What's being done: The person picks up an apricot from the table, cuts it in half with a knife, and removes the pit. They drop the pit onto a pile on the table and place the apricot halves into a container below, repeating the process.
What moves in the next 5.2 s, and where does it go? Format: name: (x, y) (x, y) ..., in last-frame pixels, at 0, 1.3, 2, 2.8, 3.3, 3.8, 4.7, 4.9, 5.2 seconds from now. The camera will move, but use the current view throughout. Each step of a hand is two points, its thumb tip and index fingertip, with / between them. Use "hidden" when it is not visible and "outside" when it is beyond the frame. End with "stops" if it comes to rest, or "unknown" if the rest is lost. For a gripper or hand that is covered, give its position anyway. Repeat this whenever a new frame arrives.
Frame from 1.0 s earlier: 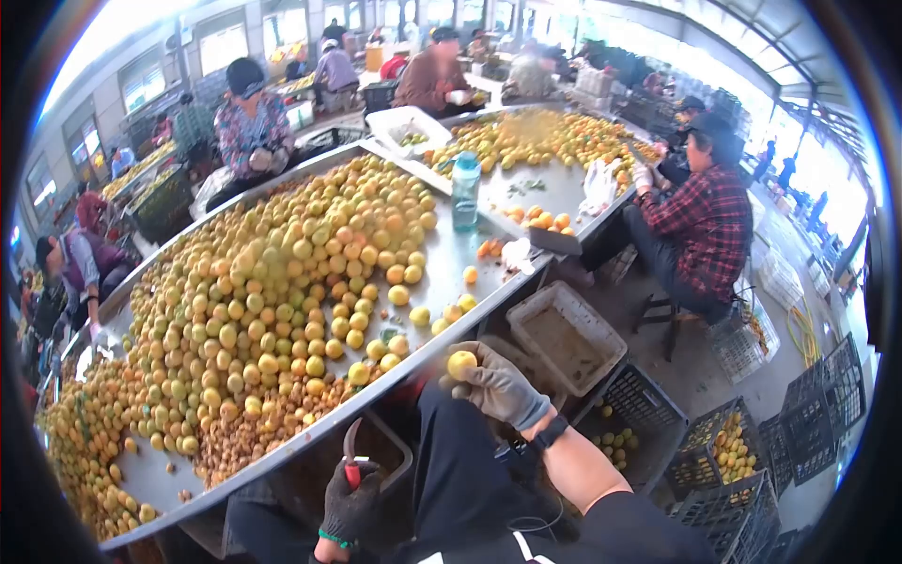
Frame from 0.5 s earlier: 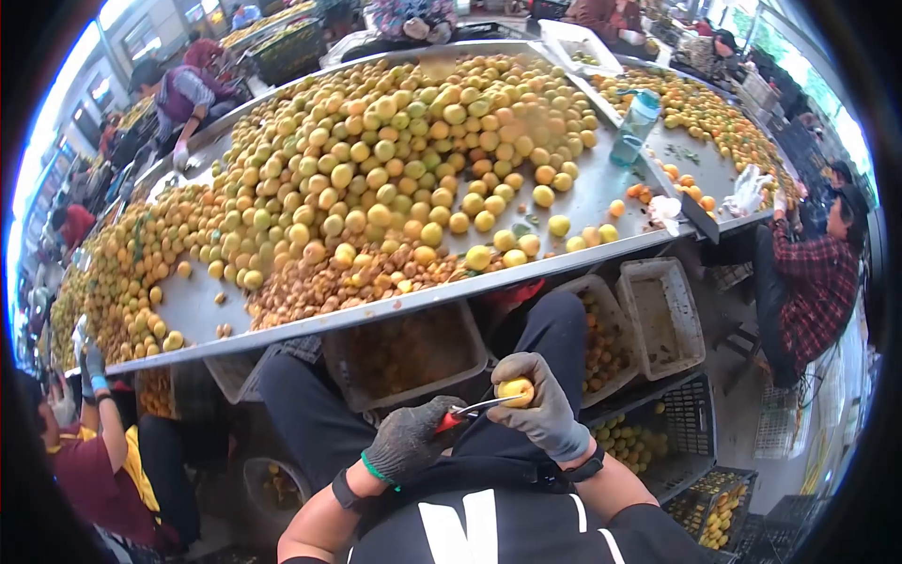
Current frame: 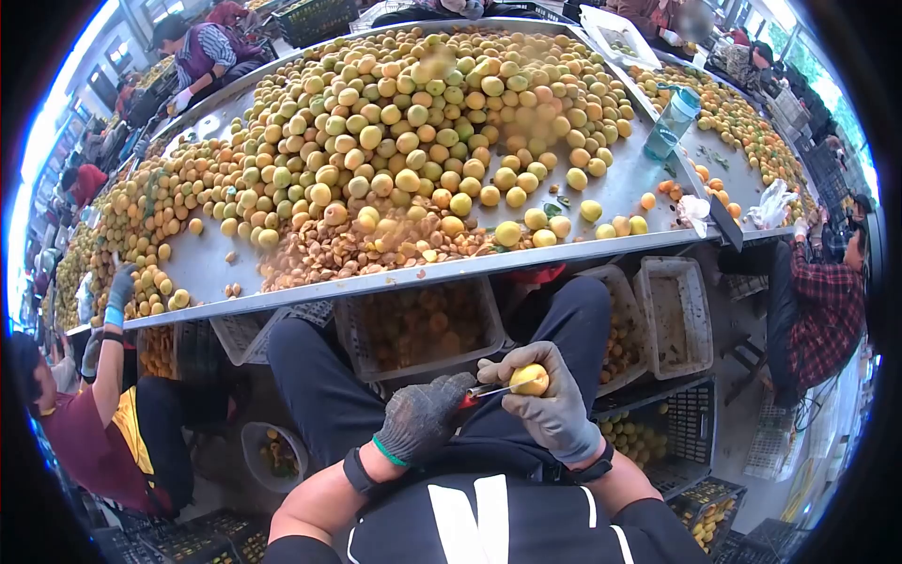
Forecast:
red-handled curved knife: (476, 396) (483, 361) (488, 356) (477, 356) (445, 342) (475, 363) (486, 354) (484, 376) (461, 357)
yellow apricot: (530, 381) (507, 353) (510, 345) (498, 348) (642, 263) (495, 366) (482, 379) (487, 379) (485, 369)
left hand: (468, 413)/(473, 381) (476, 387)/(466, 361) (479, 378)/(470, 364) (476, 377)/(461, 365) (465, 365)/(462, 348) (491, 392)/(480, 338) (501, 408)/(500, 341) (498, 404)/(500, 353) (489, 363)/(491, 335)
right hand: (501, 406)/(515, 364) (509, 353)/(500, 333) (509, 354)/(502, 326) (508, 345)/(492, 329) (647, 260)/(637, 258) (502, 342)/(489, 343) (481, 376)/(463, 358) (474, 365)/(463, 351) (483, 337)/(480, 319)

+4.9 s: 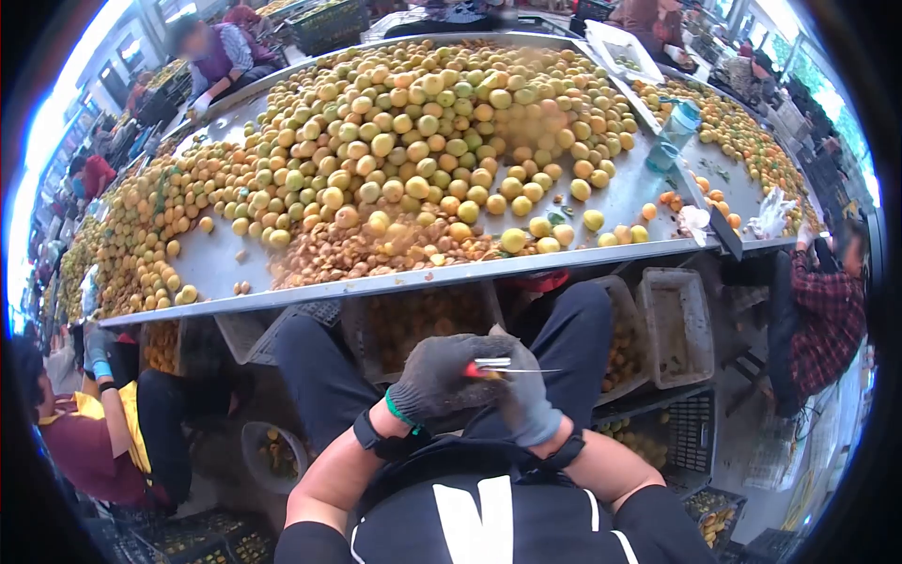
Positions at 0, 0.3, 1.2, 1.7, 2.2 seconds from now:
red-handled curved knife: (489, 369) (467, 352) (446, 319) (451, 333) (424, 325)
yellow apricot: (492, 374) (490, 364) (484, 336) (480, 341) hidden
left hand: (503, 397)/(505, 348) (494, 358)/(497, 332) (475, 326)/(482, 312) (488, 345)/(488, 318) (450, 337)/(481, 333)
right hand: (480, 361)/(469, 348) (489, 335)/(485, 318) (499, 312)/(481, 326) (501, 319)/(494, 335) (453, 344)/(472, 341)

